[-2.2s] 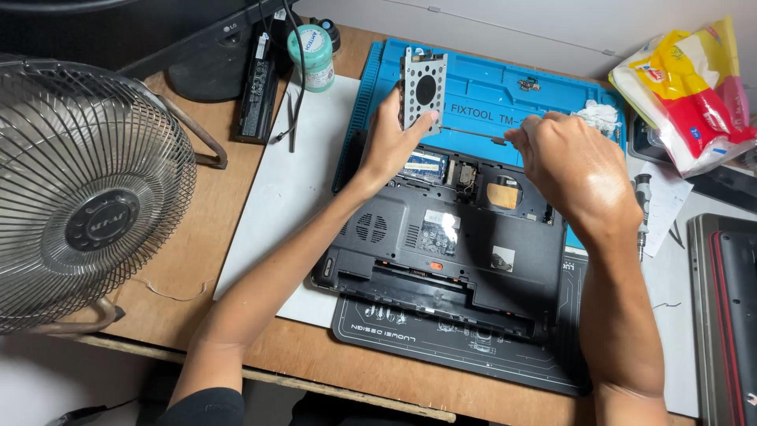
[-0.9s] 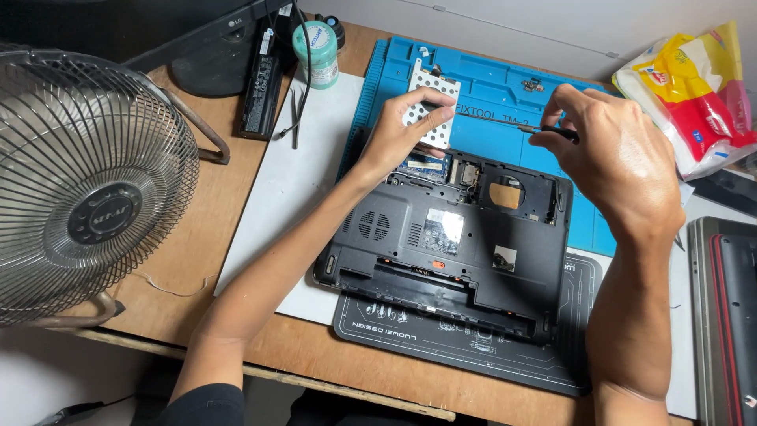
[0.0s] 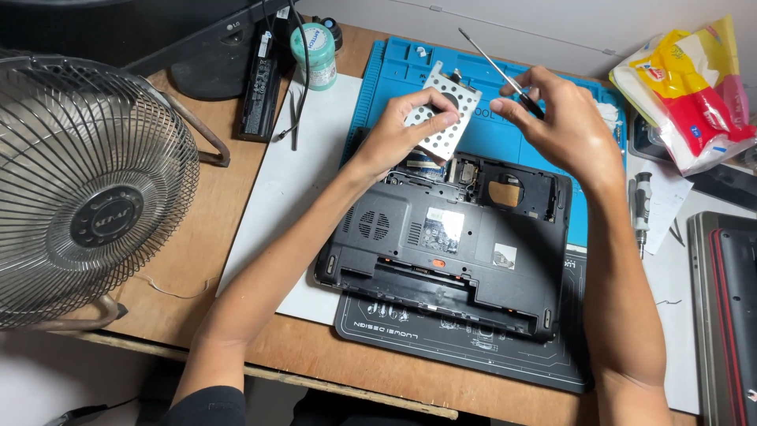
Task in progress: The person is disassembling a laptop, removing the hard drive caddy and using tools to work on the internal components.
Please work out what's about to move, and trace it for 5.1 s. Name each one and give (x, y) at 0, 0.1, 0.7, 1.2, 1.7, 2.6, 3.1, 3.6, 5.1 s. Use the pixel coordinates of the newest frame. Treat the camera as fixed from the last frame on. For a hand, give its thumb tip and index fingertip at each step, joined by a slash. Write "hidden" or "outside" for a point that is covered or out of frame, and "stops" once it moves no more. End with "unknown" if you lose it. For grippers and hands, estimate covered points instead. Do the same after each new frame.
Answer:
perforated metal hard drive caddy: (445, 114) (451, 126) (451, 140) (456, 139) (420, 140) (380, 132) (372, 144) (347, 150) (358, 153)
long black-handled screwdriver: (513, 85) (500, 89) (494, 106) (499, 100) (470, 119) (466, 164) (485, 135) (473, 141) (460, 157)
left hand: (457, 119)/(453, 121) (462, 130)/(462, 130) (395, 79)/(393, 86) (390, 76)/(395, 70) (417, 155)/(418, 154) (376, 151)/(379, 153) (364, 146)/(359, 143) (351, 138)/(371, 120) (367, 149)/(374, 119)
right hand: (493, 104)/(507, 96) (485, 105)/(486, 103) (477, 128)/(481, 125) (480, 127)/(485, 123) (450, 140)/(453, 136) (477, 180)/(461, 156) (501, 158)/(499, 146) (490, 166)/(488, 153) (472, 171)/(464, 166)

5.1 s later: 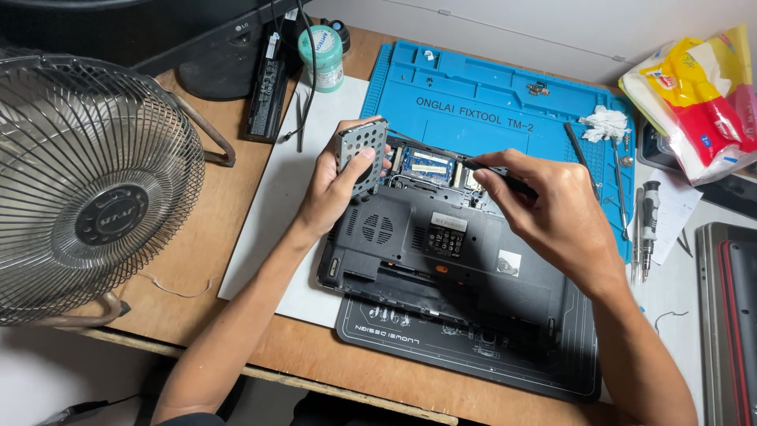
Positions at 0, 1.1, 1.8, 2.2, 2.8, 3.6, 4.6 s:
right hand: (478, 177)/(470, 171) (469, 182)/(485, 185) (481, 173)/(498, 195) (472, 185)/(498, 174) (487, 175)/(513, 194) (478, 182)/(488, 174) (481, 174)/(493, 177)

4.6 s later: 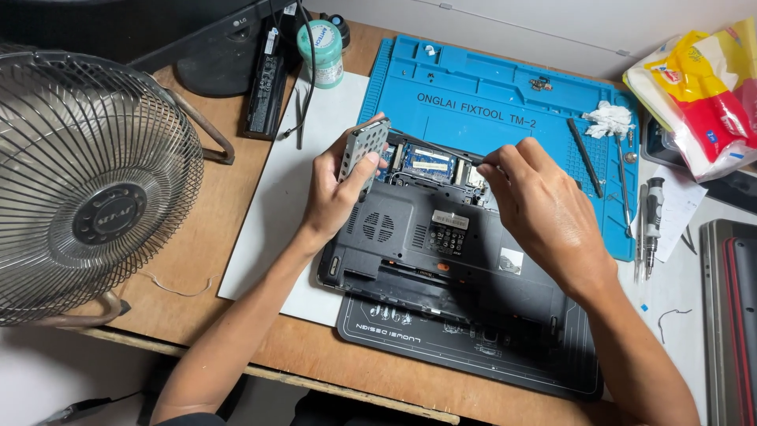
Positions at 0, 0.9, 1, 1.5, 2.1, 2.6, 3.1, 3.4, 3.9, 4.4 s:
perforated metal hard drive caddy: (367, 150) (356, 158) (358, 158) (367, 161) (368, 164) (365, 161) (364, 108) (386, 71) (379, 81) (368, 74)
long black-handled screwdriver: (468, 160) (468, 160) (468, 161) (471, 166) (471, 167) (474, 164) (545, 132) (571, 129) (558, 132) (463, 136)
left hand: (373, 156)/(380, 116) (367, 173)/(388, 119) (370, 175)/(389, 122) (374, 179)/(398, 134) (374, 184)/(401, 139) (370, 180)/(398, 139) (375, 124)/(392, 84) (392, 83)/(403, 58) (389, 96)/(400, 76) (384, 83)/(392, 55)
right hand: (483, 171)/(495, 174) (480, 179)/(496, 165) (479, 179)/(496, 167) (480, 182)/(494, 169) (480, 181)/(495, 170) (484, 180)/(500, 169) (552, 150)/(567, 145) (576, 147)/(593, 141) (563, 149)/(582, 144) (474, 153)/(475, 142)

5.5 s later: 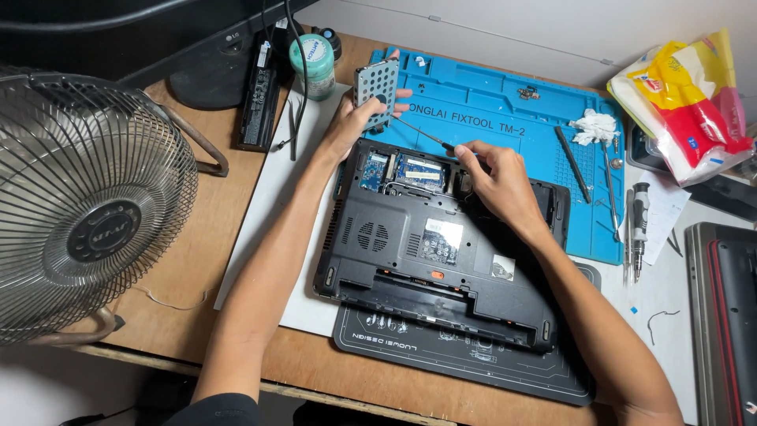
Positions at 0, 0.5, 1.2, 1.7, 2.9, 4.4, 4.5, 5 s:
long black-handled screwdriver: (447, 146) (444, 145) (446, 144) (447, 144) (449, 142) (462, 129) stops
right hand: (459, 151)/(451, 156) (451, 160)/(462, 158) (452, 160)/(466, 156) (452, 156)/(468, 155) (462, 152)/(474, 157) (480, 149)/(481, 133) (479, 149)/(481, 134) (475, 148)/(471, 135)

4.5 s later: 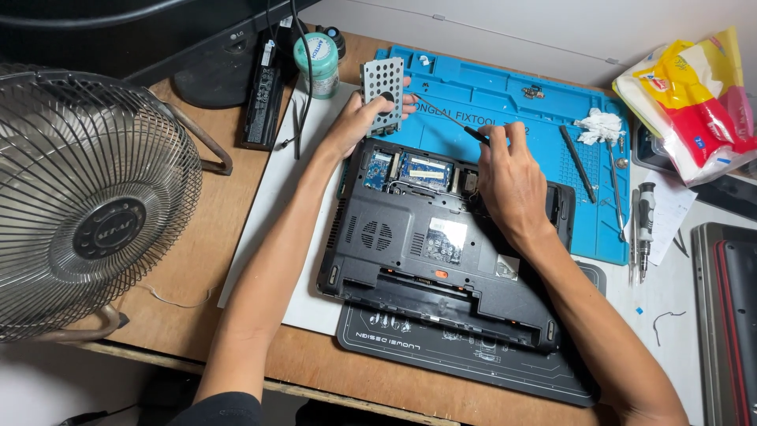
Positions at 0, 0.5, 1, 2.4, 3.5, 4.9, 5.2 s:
perforated metal hard drive caddy: (382, 92) (387, 95) (387, 94) (369, 87) (373, 92) (443, 131) (448, 146)
hard drive with green circuit board: hidden hidden hidden (375, 115) (377, 123) (432, 174) (429, 181)
long black-handled screwdriver: (467, 128) (464, 130) (464, 130) (475, 143) (496, 135) (521, 156) (521, 156)
left hand: (396, 102)/(411, 79) (398, 105)/(413, 85) (400, 104)/(412, 85) (382, 93)/(394, 73) (386, 100)/(394, 67) (460, 141)/(479, 123) (458, 154)/(468, 152)
right hand: (484, 149)/(486, 133) (481, 147)/(476, 135) (482, 148)/(478, 135) (481, 154)/(496, 153) (520, 147)/(519, 137) (458, 171)/(478, 100) (443, 203)/(458, 115)

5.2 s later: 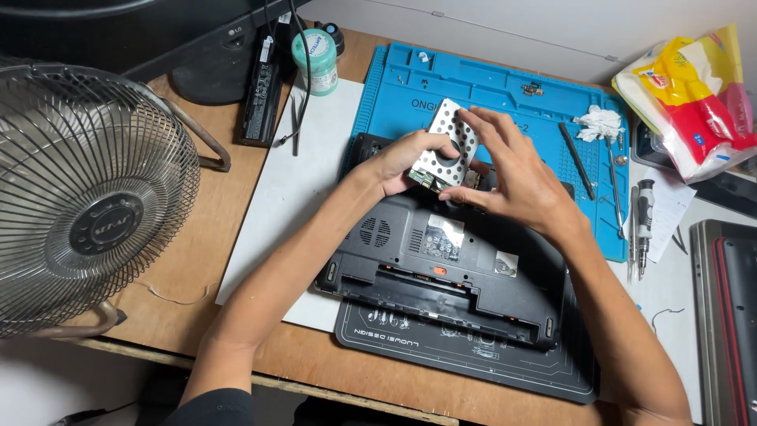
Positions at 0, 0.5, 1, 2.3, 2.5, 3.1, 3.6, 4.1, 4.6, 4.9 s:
perforated metal hard drive caddy: (447, 143) (447, 146) (445, 147) (449, 145) (448, 145) (449, 141) (451, 139) (478, 116) (483, 113) (466, 125)
hard drive with green circuit board: (428, 179) (429, 180) (429, 181) (428, 178) (427, 178) (424, 176) (424, 175) (432, 156) (433, 138) (423, 138)
left hand: (457, 151)/(467, 149) (458, 157)/(461, 151) (456, 156)/(456, 149) (451, 93)/(476, 135) (450, 93)/(475, 134) (437, 93)/(470, 124) (434, 87)/(469, 117) (435, 81)/(435, 85) (425, 80)/(477, 120) (432, 82)/(458, 90)
right hand: (441, 200)/(457, 111) (442, 197)/(457, 112) (429, 207)/(451, 131) (441, 180)/(449, 172) (442, 179)/(450, 171) (440, 175)/(450, 171) (442, 174)/(450, 170) (461, 154)/(473, 149) (475, 148)/(485, 147) (457, 165)/(466, 157)

